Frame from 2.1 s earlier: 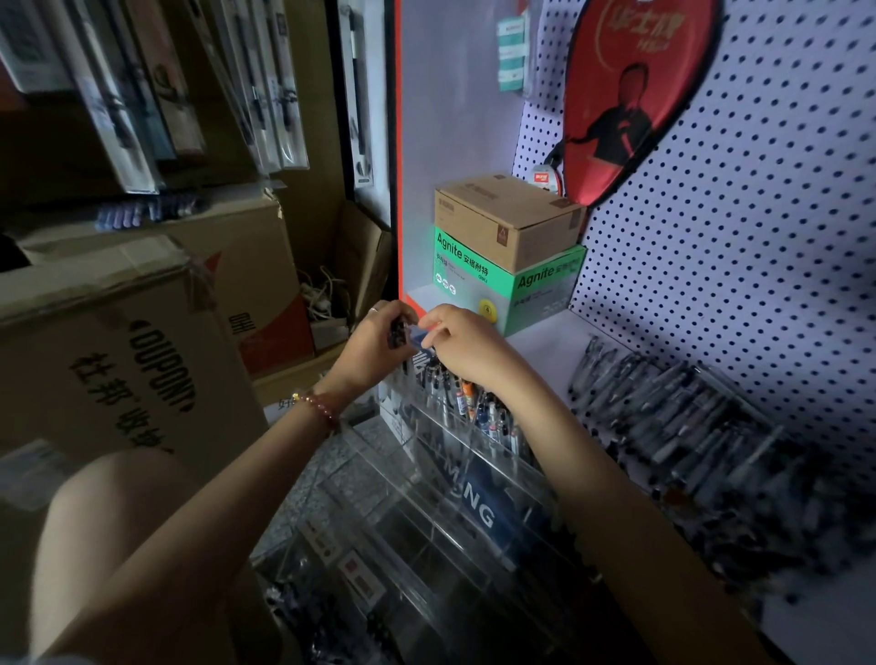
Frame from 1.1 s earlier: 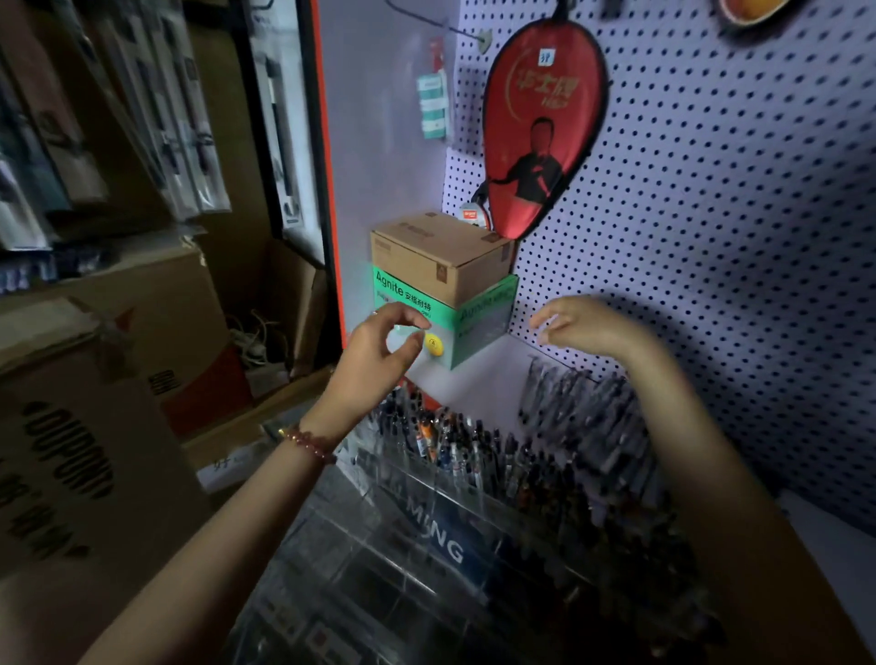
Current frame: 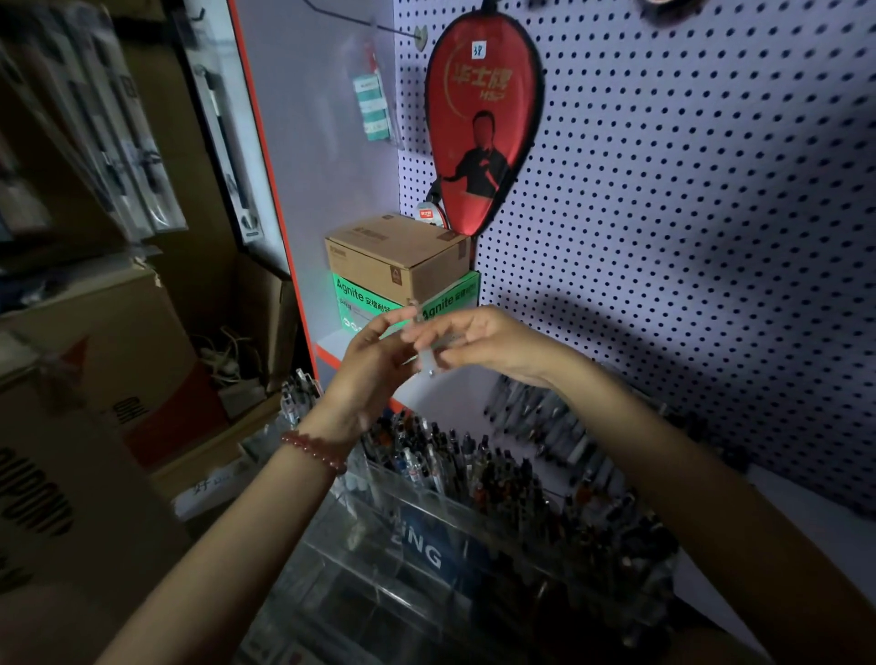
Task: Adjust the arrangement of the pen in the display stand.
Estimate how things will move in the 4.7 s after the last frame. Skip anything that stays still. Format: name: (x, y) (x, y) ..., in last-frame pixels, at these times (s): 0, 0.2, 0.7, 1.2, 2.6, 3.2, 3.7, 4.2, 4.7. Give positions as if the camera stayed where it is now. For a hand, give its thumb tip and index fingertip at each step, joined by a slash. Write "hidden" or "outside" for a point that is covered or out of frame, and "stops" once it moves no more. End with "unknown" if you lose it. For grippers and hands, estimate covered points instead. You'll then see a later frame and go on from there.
clear gel pen with black tip: (423, 346) (378, 333) (366, 350) (373, 330) (307, 392) hidden hidden hidden hidden
clear gel pen with black tip: hidden hidden hidden (388, 327) (319, 388) (317, 400) hidden hidden hidden
left hand: (412, 329)/(421, 311) (375, 320)/(376, 312) (357, 334)/(374, 322) (367, 312)/(407, 316) (327, 418)/(306, 365) (337, 417)/(319, 385) (329, 413)/(314, 373) (326, 369)/(312, 330) (344, 346)/(358, 342)
right hand: (437, 362)/(419, 348) (480, 374)/(459, 365) (498, 382)/(484, 381) (376, 393)/(354, 396) (305, 385)/(325, 389) (342, 385)/(317, 386) (355, 372)/(344, 370) (480, 392)/(476, 385) (495, 396)/(504, 399)

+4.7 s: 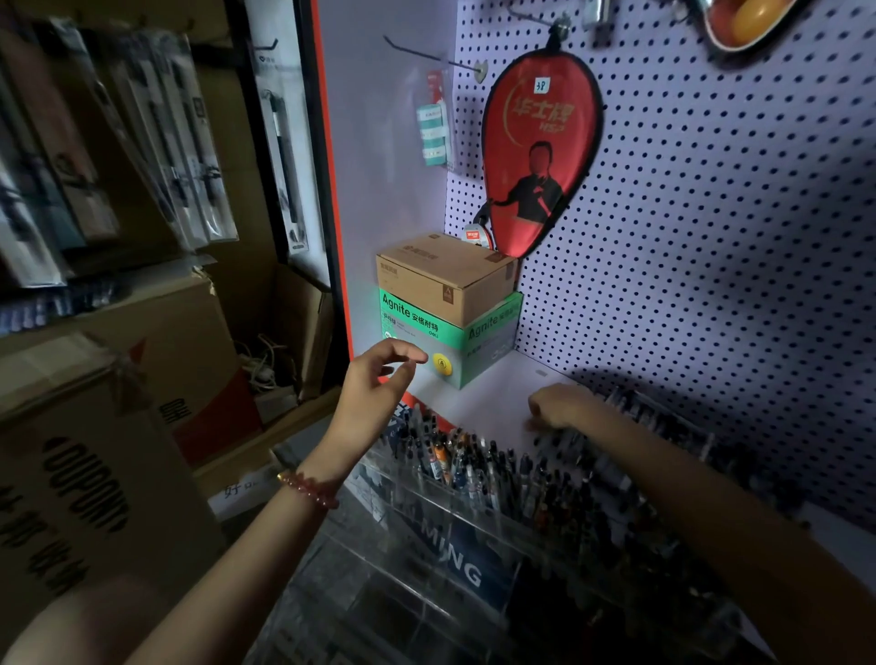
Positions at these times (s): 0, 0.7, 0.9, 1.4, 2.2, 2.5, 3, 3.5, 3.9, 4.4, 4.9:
clear gel pen with white grip: hidden (538, 341) (510, 362) (440, 360) (430, 347) (417, 347) (384, 385) (373, 408) hidden hidden hidden
clear gel pen with white grip: hidden hidden hidden hidden (457, 340) (426, 350) (389, 389) (382, 410) (391, 418) (372, 412) hidden
left hand: (409, 362)/(425, 359) (482, 355)/(496, 345) (504, 350)/(525, 336) (445, 366)/(457, 348) (450, 374)/(448, 347) (417, 373)/(400, 362) (372, 422)/(367, 378) (399, 441)/(368, 371) (395, 434)/(370, 375) (380, 431)/(368, 387) (389, 428)/(378, 399)
right hand: (538, 417)/(548, 420) (536, 343)/(536, 349) (507, 369)/(508, 373) (522, 422)/(526, 407) (442, 346)/(441, 334) (410, 320)/(403, 343) (370, 351)/(398, 367) (370, 399)/(391, 419) (386, 434)/(379, 415) (369, 407)/(378, 418) (383, 414)/(391, 427)

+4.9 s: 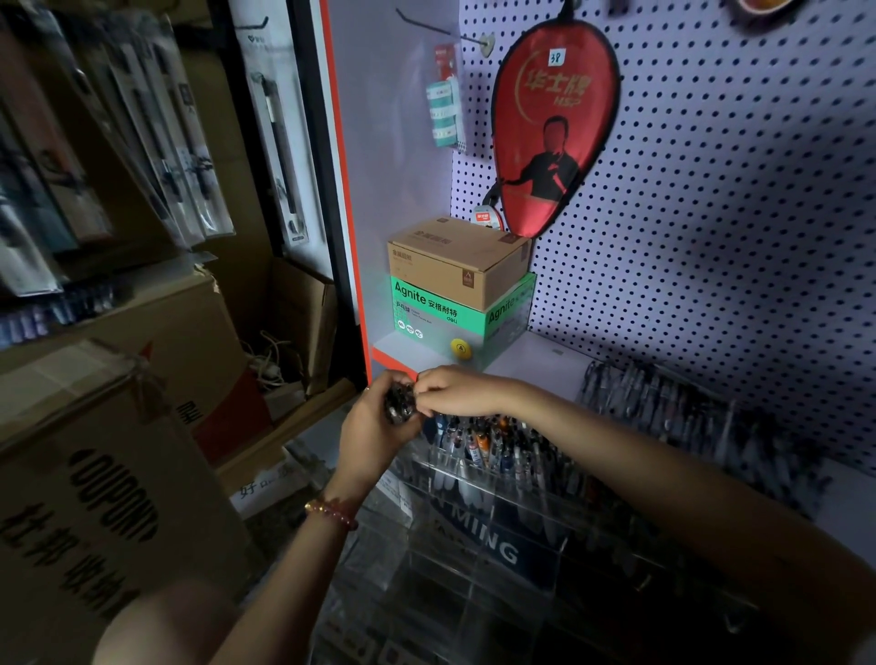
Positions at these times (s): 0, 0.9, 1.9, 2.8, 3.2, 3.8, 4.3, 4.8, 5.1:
clear gel pen with black clicker: hidden hidden (545, 346) (515, 341) (444, 334) (440, 368) (414, 374) (412, 400) hidden
clear gel pen with black clicker: hidden hidden hidden (547, 325) (471, 334) (447, 367) (428, 374) (432, 383) (434, 406)
left hand: (425, 417)/(413, 388) (445, 377)/(425, 333) (533, 358)/(534, 348) (510, 332)/(534, 349) (446, 351)/(471, 355) (437, 399)/(440, 372) (445, 409)/(443, 383) (432, 410)/(425, 368) (424, 407)/(407, 366)
right hand: (419, 403)/(430, 416) (605, 392)/(570, 400) (569, 353)/(567, 347) (538, 352)/(525, 344) (475, 385)/(452, 367) (435, 355)/(431, 357) (408, 371)/(435, 377) (416, 388)/(418, 384) (442, 391)/(414, 393)

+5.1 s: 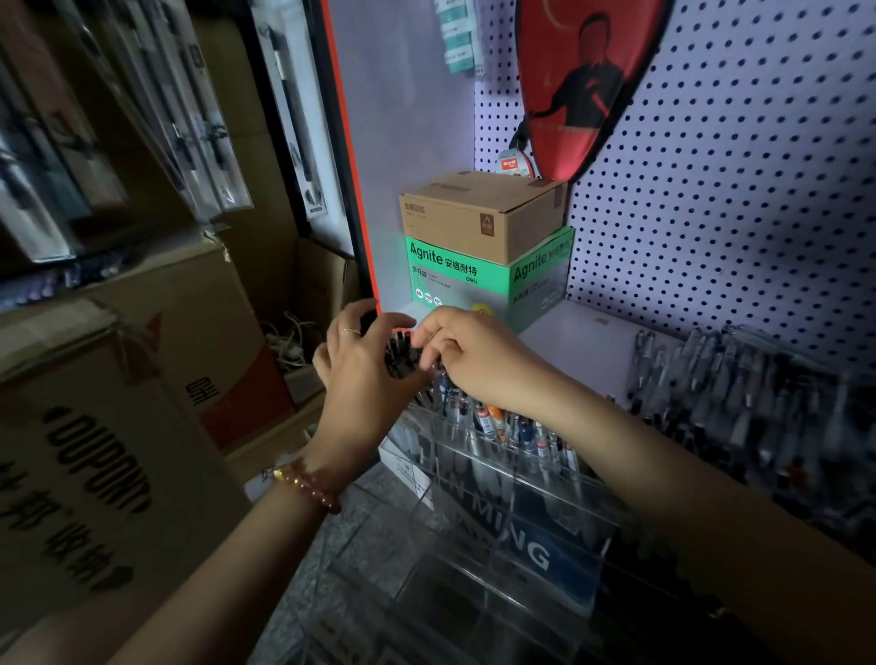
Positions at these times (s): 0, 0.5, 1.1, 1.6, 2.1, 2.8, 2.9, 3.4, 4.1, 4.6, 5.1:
clear gel pen with black clicker: (435, 363) (459, 362) hidden hidden hidden hidden hidden hidden hidden hidden hidden
clear retractable pen: hidden hidden hidden hidden hidden (641, 313) (625, 292) (565, 290) (577, 225) (403, 202) (433, 315)
clear retractable pen: hidden hidden hidden hidden hidden hidden hidden hidden (659, 218) (412, 195) (441, 313)
left hand: (428, 369)/(408, 320) (439, 386)/(390, 306) (431, 380)/(416, 324) (431, 356)/(407, 296) (587, 314)/(603, 308) (607, 301)/(613, 309) (616, 283)/(625, 289) (567, 285)/(581, 282) (579, 231)/(598, 232) (402, 227)/(417, 258) (423, 385)/(414, 310)
right hand: (446, 346)/(411, 347) (478, 351)/(440, 348) (461, 359)/(407, 346) (461, 340)/(417, 328) (659, 325)/(619, 314) (633, 327)/(624, 322) (624, 300)/(630, 293) (663, 366)/(603, 365) (642, 225)/(658, 219) (441, 224)/(464, 215) (421, 267)/(436, 293)

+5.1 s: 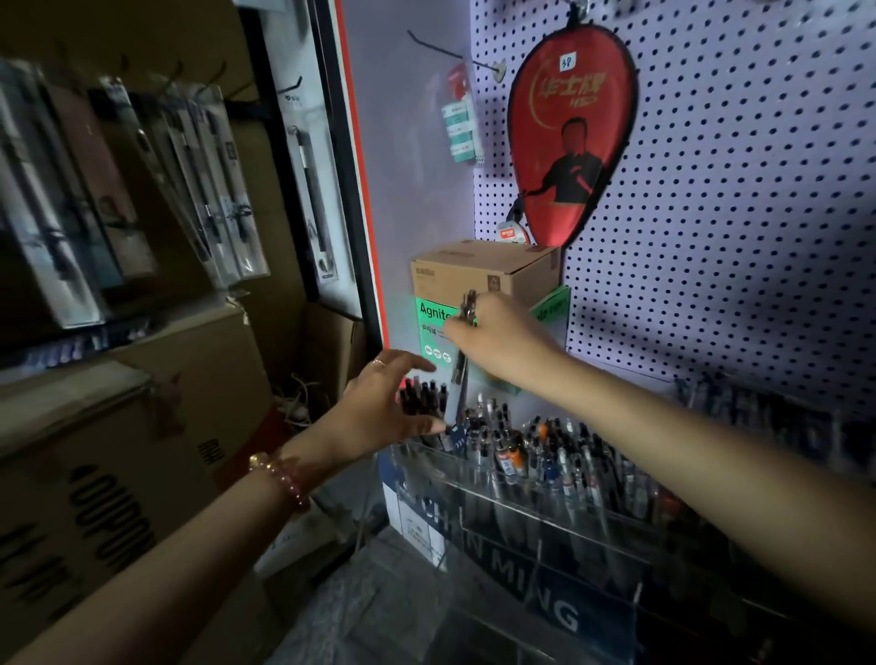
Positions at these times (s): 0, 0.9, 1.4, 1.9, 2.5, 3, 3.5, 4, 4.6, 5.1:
clear retractable pen: (456, 363) (431, 401) hidden hidden hidden hidden hidden hidden hidden hidden
clear retractable pen: (463, 361) (439, 402) hidden hidden hidden hidden hidden hidden hidden hidden
clear pen with frosted grip: hidden hidden hidden hidden hidden (597, 330) (583, 324) (575, 309) (521, 230) (446, 313)
clear pen with frosted grip: hidden hidden hidden hidden hidden hidden hidden (637, 344) (553, 266) (454, 310)
left hand: (447, 430)/(435, 361) (445, 425)/(443, 388) (460, 415)/(448, 391) (553, 373)/(555, 366) (605, 376)/(621, 375) (595, 324)/(580, 328) (559, 339)/(581, 343) (552, 335)/(578, 336) (513, 270)/(531, 276) (409, 292)/(436, 308)
right hand: (444, 320)/(458, 343) (441, 390)/(440, 396) (486, 356)/(463, 363) (664, 385)/(631, 386) (654, 447)/(640, 446) (599, 347)/(576, 334) (693, 418)/(649, 420) (628, 326)/(630, 324) (545, 286)/(565, 274) (472, 272)/(482, 282)

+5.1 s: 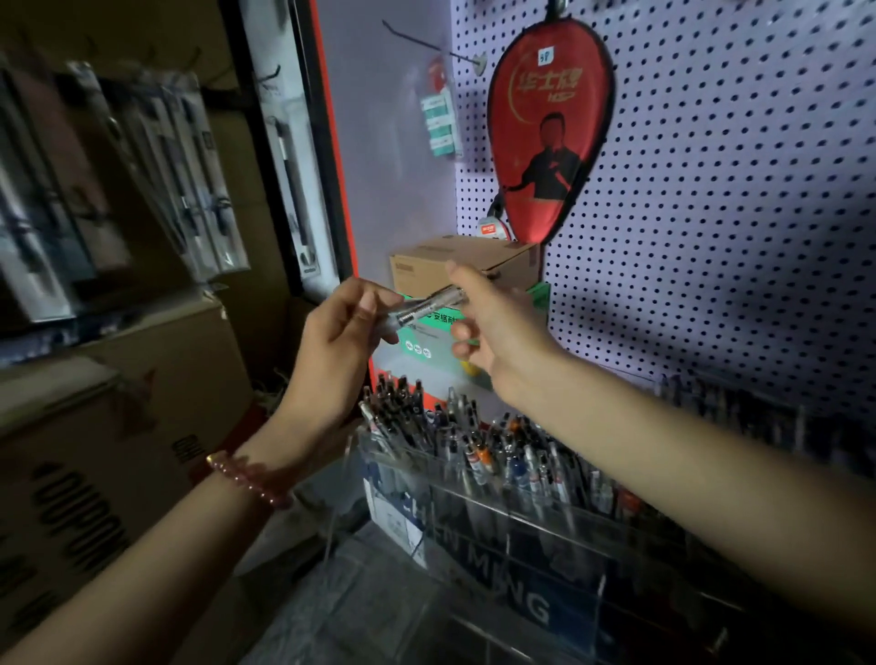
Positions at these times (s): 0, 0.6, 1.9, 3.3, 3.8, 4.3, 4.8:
clear pen with frosted grip: (415, 310) (422, 334) (435, 385) (419, 404) hidden hidden hidden
clear pen with frosted grip: (423, 307) (429, 336) (443, 385) (428, 404) hidden hidden hidden
left hand: (375, 289)/(403, 305) (392, 395)/(380, 358) (436, 447)/(398, 356) (424, 445)/(413, 371) (432, 423)/(418, 389) (486, 371)/(499, 329) (631, 387)/(651, 387)
right hand: (441, 269)/(452, 279) (416, 281)/(424, 313) (408, 363)/(431, 358) (419, 392)/(417, 388) (449, 363)/(421, 371) (571, 328)/(555, 331) (651, 385)/(629, 380)

